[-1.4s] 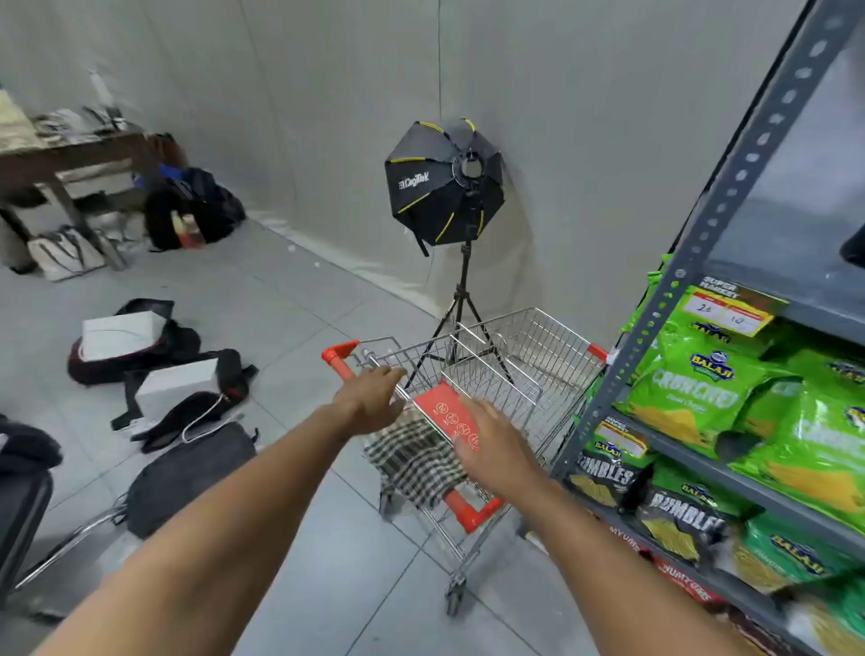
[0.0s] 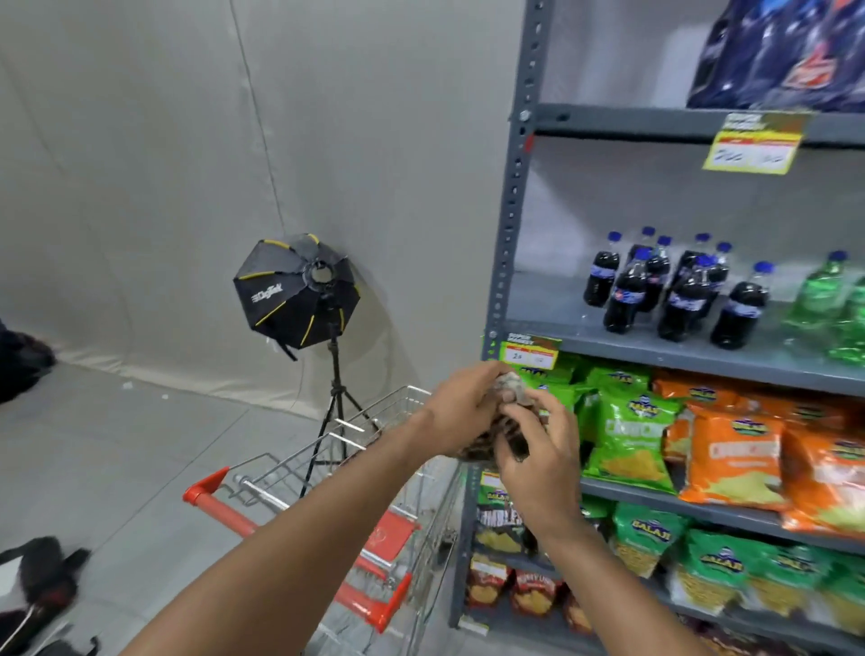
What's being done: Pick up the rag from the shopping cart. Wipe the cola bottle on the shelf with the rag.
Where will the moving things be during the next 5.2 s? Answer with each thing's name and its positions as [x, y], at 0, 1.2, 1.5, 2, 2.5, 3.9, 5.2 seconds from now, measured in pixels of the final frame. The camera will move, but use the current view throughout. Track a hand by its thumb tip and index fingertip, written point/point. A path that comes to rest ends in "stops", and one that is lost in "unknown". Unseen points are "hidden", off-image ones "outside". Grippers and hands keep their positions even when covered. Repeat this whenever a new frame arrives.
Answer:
checkered rag: [500, 419] [856, 399] [796, 354] [738, 322] [718, 312] [726, 302] [722, 313]
left hand: [498, 395]/[509, 381] [859, 337]/[856, 335] [750, 275]/[747, 265] [724, 267]/[715, 254] [712, 262]/[715, 265] [714, 263]/[723, 264] [716, 265]/[722, 268]
right hand: [503, 434]/[506, 408] [830, 395]/[836, 374] [805, 350]/[813, 331] [751, 316]/[759, 302] [717, 303]/[723, 290] [708, 292]/[708, 287] [714, 301]/[714, 297]

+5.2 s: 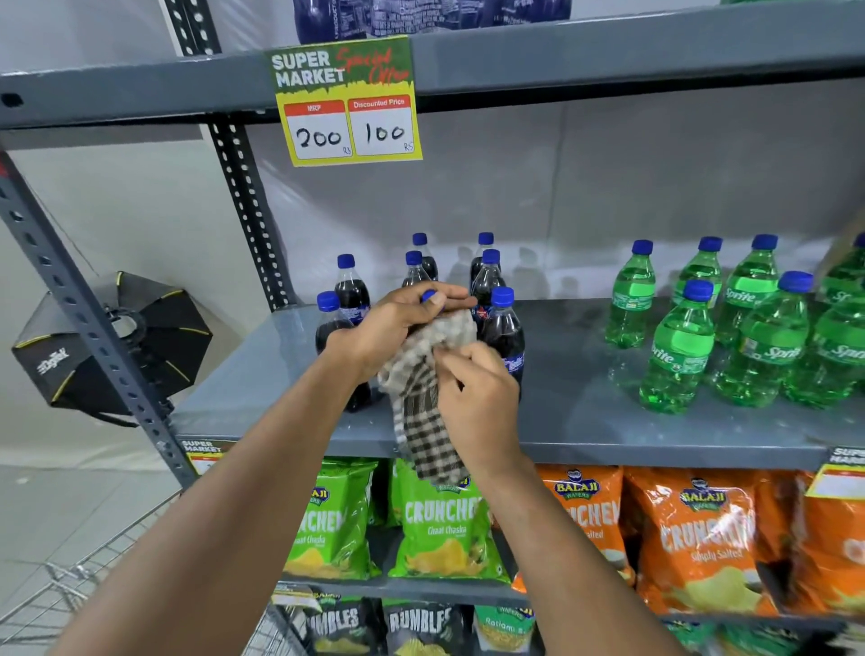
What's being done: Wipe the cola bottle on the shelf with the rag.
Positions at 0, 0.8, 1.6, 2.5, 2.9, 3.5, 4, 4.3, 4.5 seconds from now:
checkered rag: [422, 395] [422, 434] [543, 430] [491, 387] [491, 426] [489, 415] [483, 418] [492, 389] [491, 415]
left hand: [441, 302]/[462, 300] [426, 296]/[442, 292] [478, 272]/[478, 237] [514, 301]/[531, 295] [509, 306]/[524, 302] [511, 306]/[530, 298] [514, 293]/[532, 288] [515, 292]/[531, 279] [514, 292]/[526, 280]
right hand: [442, 360]/[438, 355] [455, 414]/[446, 405] [586, 419]/[579, 403] [516, 348]/[513, 340] [518, 400]/[512, 391] [521, 389]/[514, 379] [512, 393]/[507, 382] [510, 358]/[506, 339] [521, 390]/[516, 378]

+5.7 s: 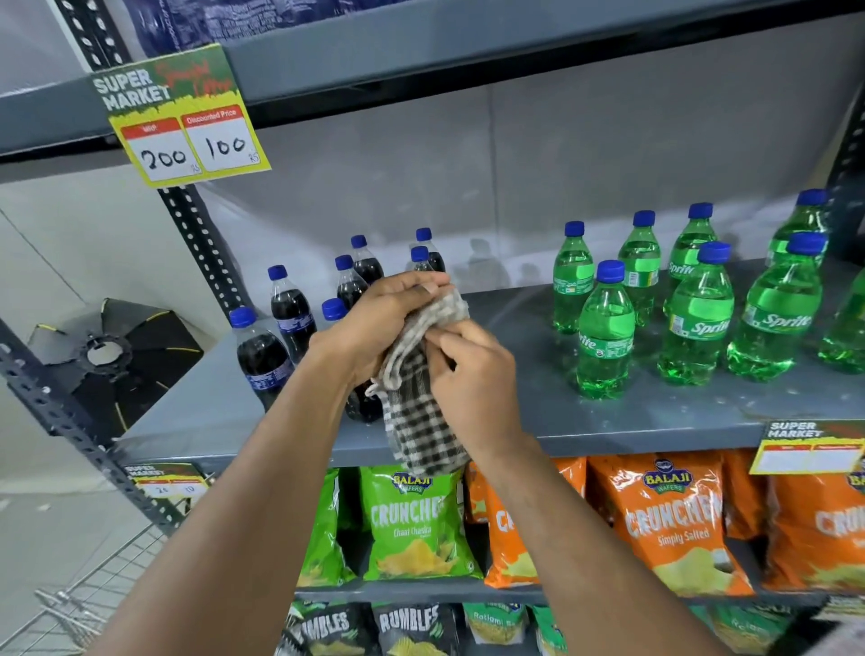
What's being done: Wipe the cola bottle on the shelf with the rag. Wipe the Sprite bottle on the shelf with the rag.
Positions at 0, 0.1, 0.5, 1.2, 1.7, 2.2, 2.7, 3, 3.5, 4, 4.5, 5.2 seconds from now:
checkered rag: [416, 390] [417, 383] [415, 434] [508, 423] [600, 395] [587, 367] [584, 416] [592, 367] [591, 409] [601, 405] [582, 382] [563, 397]
left hand: [430, 291]/[451, 286] [431, 290]/[451, 285] [431, 294]/[447, 287] [510, 229]/[513, 192] [641, 275]/[650, 244] [629, 271]/[655, 250] [624, 266]/[654, 247] [631, 265]/[662, 249] [627, 266]/[661, 250] [624, 266]/[653, 253] stops
right hand: [435, 342]/[427, 329] [437, 334]/[428, 319] [447, 409]/[437, 401] [561, 411]/[560, 391] [646, 369]/[644, 354] [611, 339]/[611, 314] [616, 408]/[610, 390] [630, 339]/[618, 321] [632, 394]/[626, 368] [636, 389]/[628, 374] [615, 351]/[609, 335] [597, 368]/[590, 358]

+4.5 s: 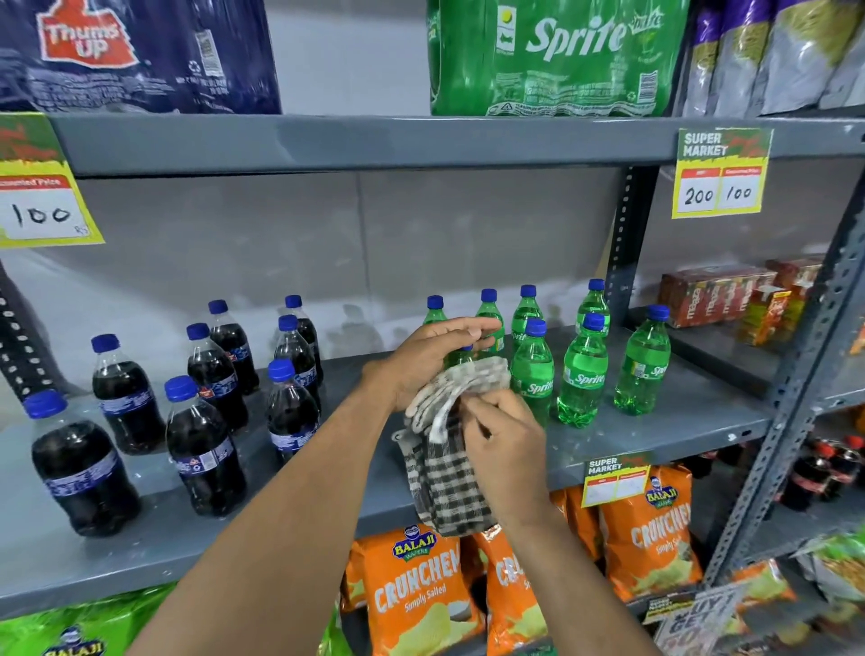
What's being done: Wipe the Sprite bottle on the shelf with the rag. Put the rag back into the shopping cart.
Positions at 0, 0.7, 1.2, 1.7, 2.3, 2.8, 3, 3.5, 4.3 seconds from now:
checkered rag: [446, 444] [431, 460] [438, 477] [458, 465] outside hidden hidden hidden hidden
left hand: [476, 338]/[498, 327] [476, 338]/[497, 331] [473, 338]/[493, 331] [446, 288]/[462, 268] outside/[81, 638] unknown
right hand: [472, 413]/[466, 398] [458, 429]/[452, 420] [471, 452]/[466, 443] [497, 436]/[491, 443] outside unknown

